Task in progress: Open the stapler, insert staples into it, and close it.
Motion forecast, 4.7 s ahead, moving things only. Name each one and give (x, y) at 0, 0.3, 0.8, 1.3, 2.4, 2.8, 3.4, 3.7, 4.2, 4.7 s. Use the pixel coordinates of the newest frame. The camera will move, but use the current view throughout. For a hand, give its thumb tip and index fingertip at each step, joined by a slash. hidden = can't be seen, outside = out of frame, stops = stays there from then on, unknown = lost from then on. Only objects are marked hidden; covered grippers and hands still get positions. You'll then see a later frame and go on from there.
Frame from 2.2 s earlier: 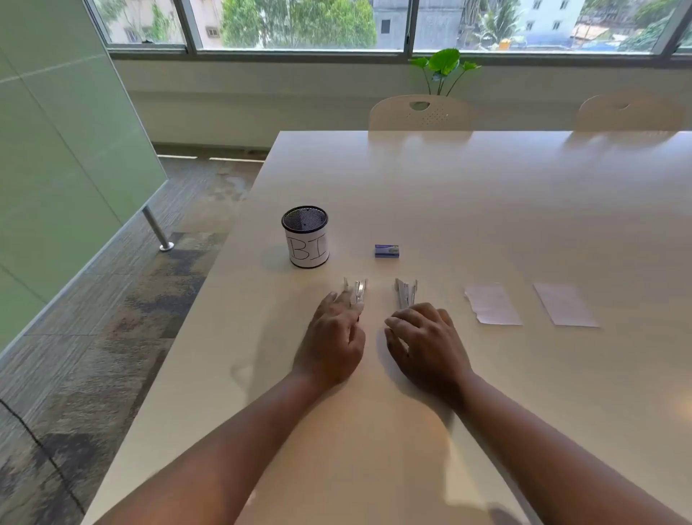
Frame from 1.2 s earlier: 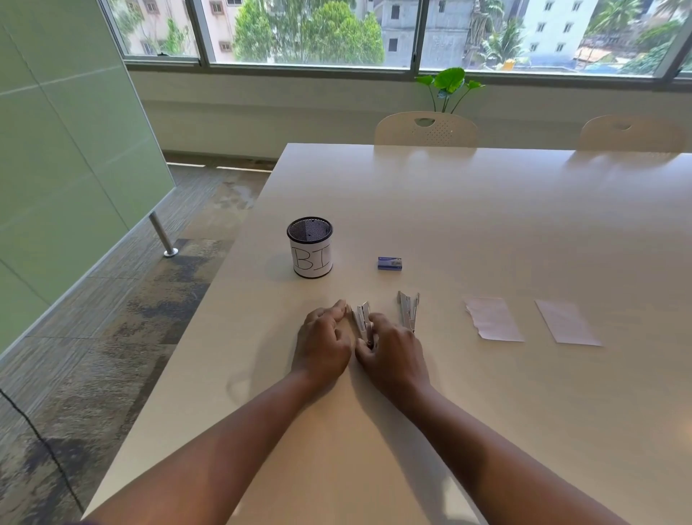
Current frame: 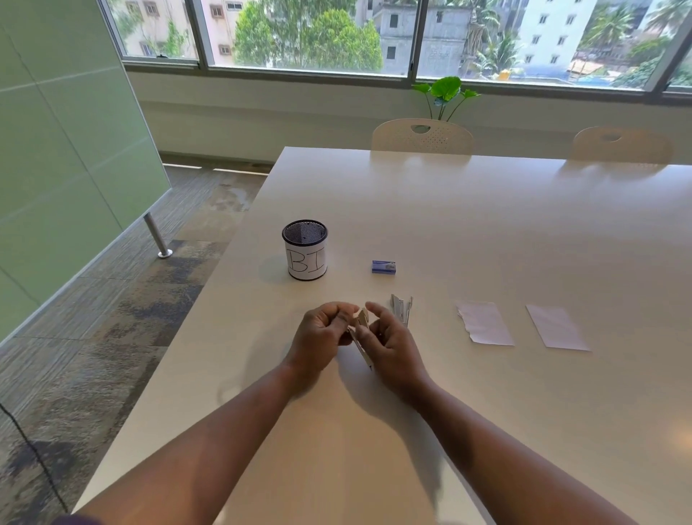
left hand: (349, 309)/(361, 315) (353, 310)/(362, 333) (352, 309)/(352, 337) (352, 313)/(352, 336) (340, 312)/(352, 316) (335, 300)/(346, 307) (358, 294)/(355, 293) (362, 300)/(361, 297) (343, 303)/(352, 300) (349, 305)/(358, 303)
right hand: (357, 327)/(365, 304) (359, 318)/(355, 315) (365, 318)/(361, 316) (366, 319)/(364, 317) (380, 316)/(381, 319) (373, 321)/(389, 318) (368, 350)/(368, 338) (362, 346)/(364, 324) (355, 336)/(361, 299) (350, 343)/(355, 297)

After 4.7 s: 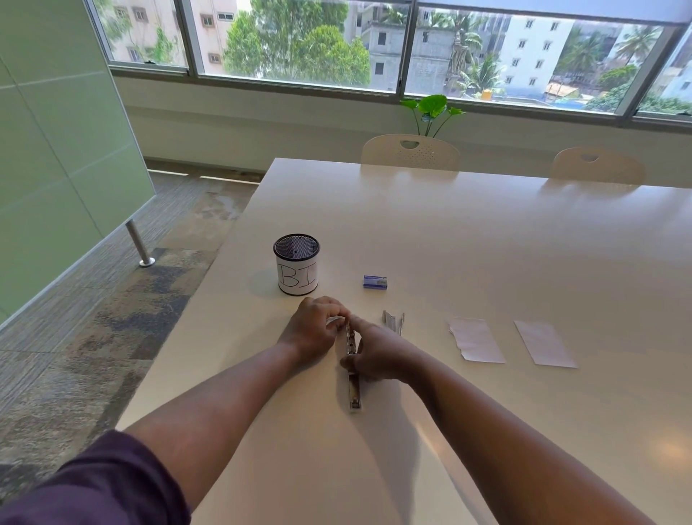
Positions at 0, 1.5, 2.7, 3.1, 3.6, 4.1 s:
left hand: (340, 321)/(350, 319) (344, 322)/(351, 320) (369, 280)/(364, 269) (373, 284)/(371, 273) stops
right hand: (343, 361)/(347, 313) (345, 356)/(351, 334) (391, 286)/(390, 278) (383, 290)/(383, 275) (382, 288)/(382, 278) (391, 280)/(383, 278)

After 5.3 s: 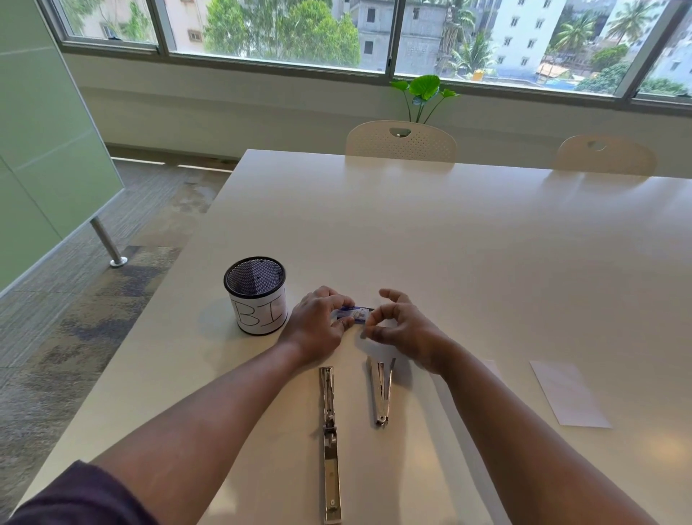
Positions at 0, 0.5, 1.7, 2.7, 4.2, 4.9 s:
small strip of staples: hidden (359, 334) (359, 334) (359, 334) (323, 369) (326, 391)
left hand: (352, 317)/(354, 303) (352, 317)/(354, 304) (354, 317)/(356, 304) (354, 317)/(356, 304) (326, 373)/(325, 363) (326, 398)/(325, 395)
right hand: (360, 337)/(364, 334) (361, 327)/(362, 322) (369, 312)/(372, 306) (372, 317)/(368, 307) (325, 420)/(329, 405) (328, 427)/(327, 417)

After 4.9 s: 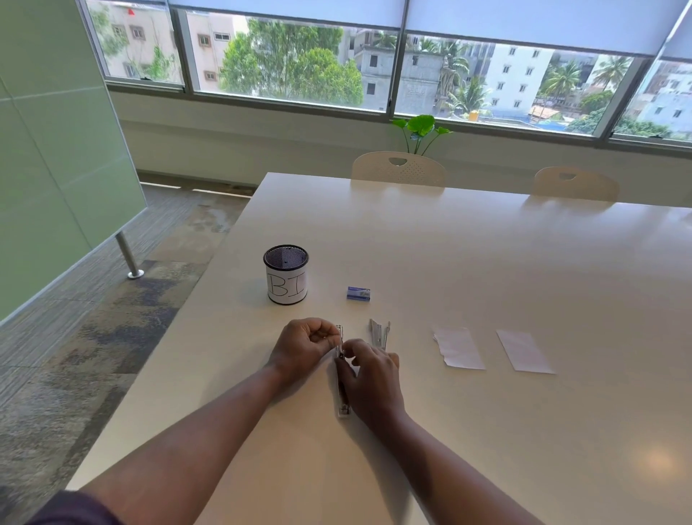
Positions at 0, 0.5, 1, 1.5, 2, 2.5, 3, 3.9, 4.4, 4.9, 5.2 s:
silver metal stapler: (342, 371) (341, 371) (342, 372) (342, 372) (341, 369) (340, 371) (340, 371) (337, 374) (338, 371) (343, 356) (343, 350)
left hand: (339, 341)/(338, 339) (339, 343)/(337, 342) (340, 338)/(340, 336) (339, 342)/(339, 335) (340, 344)/(339, 322) (333, 336)/(336, 329) (331, 336)/(336, 331) (336, 337)/(335, 330) (335, 330)/(333, 327) (326, 329)/(334, 330) (329, 336)/(335, 339)
right hand: (341, 357)/(340, 351) (341, 359)/(339, 354) (342, 359)/(340, 355) (341, 359)/(340, 354) (341, 360)/(340, 354) (340, 360)/(337, 354) (341, 356)/(339, 353) (330, 356)/(339, 337) (327, 394)/(336, 336) (346, 368)/(358, 339) (349, 364)/(354, 344)

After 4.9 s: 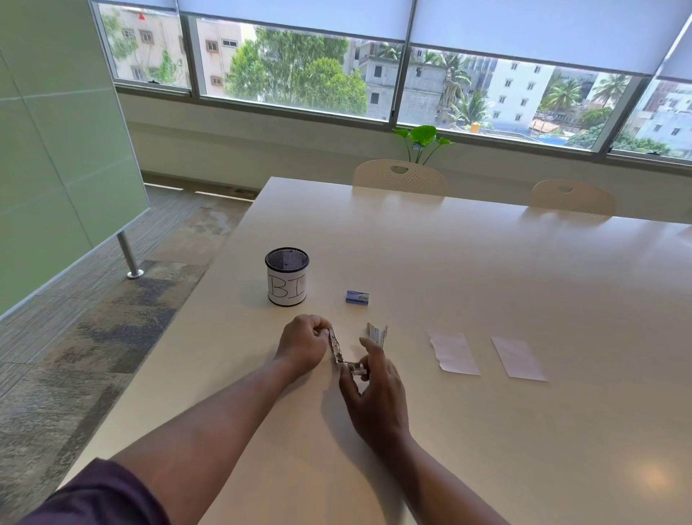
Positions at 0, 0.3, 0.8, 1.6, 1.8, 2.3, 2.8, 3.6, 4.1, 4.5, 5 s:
silver metal stapler: (341, 358) (340, 353) (340, 351) (346, 351) (347, 353) (339, 360) (326, 359) (333, 363) (332, 363) (332, 362) (338, 355)
left hand: (325, 331)/(333, 331) (327, 337)/(333, 341) (327, 327)/(320, 351) (336, 324)/(337, 343) (333, 330)/(343, 340) (325, 308)/(331, 350) (325, 313)/(327, 354) (341, 326)/(328, 354) (338, 326)/(324, 354) (336, 322)/(329, 354) (334, 321)/(337, 347)
right hand: (343, 369)/(356, 340) (347, 365)/(352, 345) (335, 374)/(345, 366) (345, 371)/(355, 349) (348, 369)/(352, 362) (340, 376)/(344, 353) (320, 367)/(334, 375) (324, 368)/(343, 378) (323, 367)/(340, 378) (323, 366)/(340, 376) (331, 360)/(346, 363)

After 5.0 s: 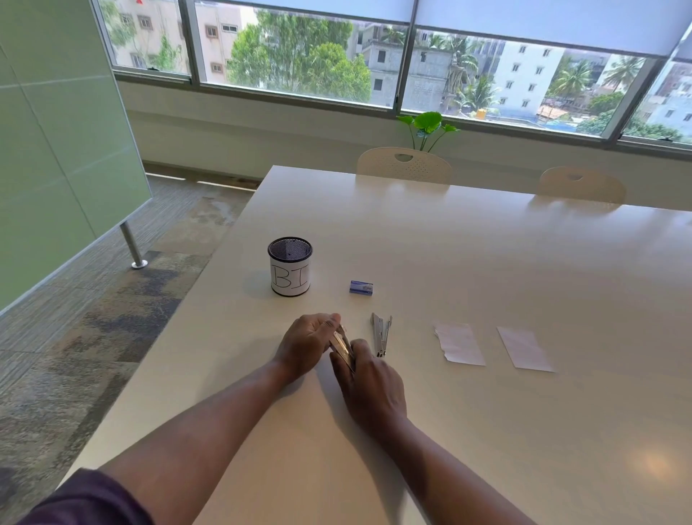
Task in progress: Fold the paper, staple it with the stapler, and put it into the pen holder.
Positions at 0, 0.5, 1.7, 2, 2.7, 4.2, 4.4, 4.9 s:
silver metal stapler: (342, 345) (360, 354) (492, 344) (510, 335) (430, 303) (395, 311) (407, 307) (410, 307)
paper slip with torn edge: (458, 343) (458, 343) (467, 345) (455, 306) (374, 316) (368, 334) stops
left hand: (338, 312)/(341, 337) (360, 323)/(336, 348) (452, 338)/(453, 330) (437, 313)/(432, 296) (354, 310)/(359, 304) (355, 321)/(363, 299) (358, 317)/(354, 301) (356, 314)/(351, 308)
right hand: (335, 351)/(350, 353) (356, 363)/(360, 354) (475, 355)/(488, 360) (473, 330)/(487, 340) (390, 321)/(410, 318) (366, 317)/(364, 310) (372, 311)/(372, 307) (376, 304)/(372, 314)

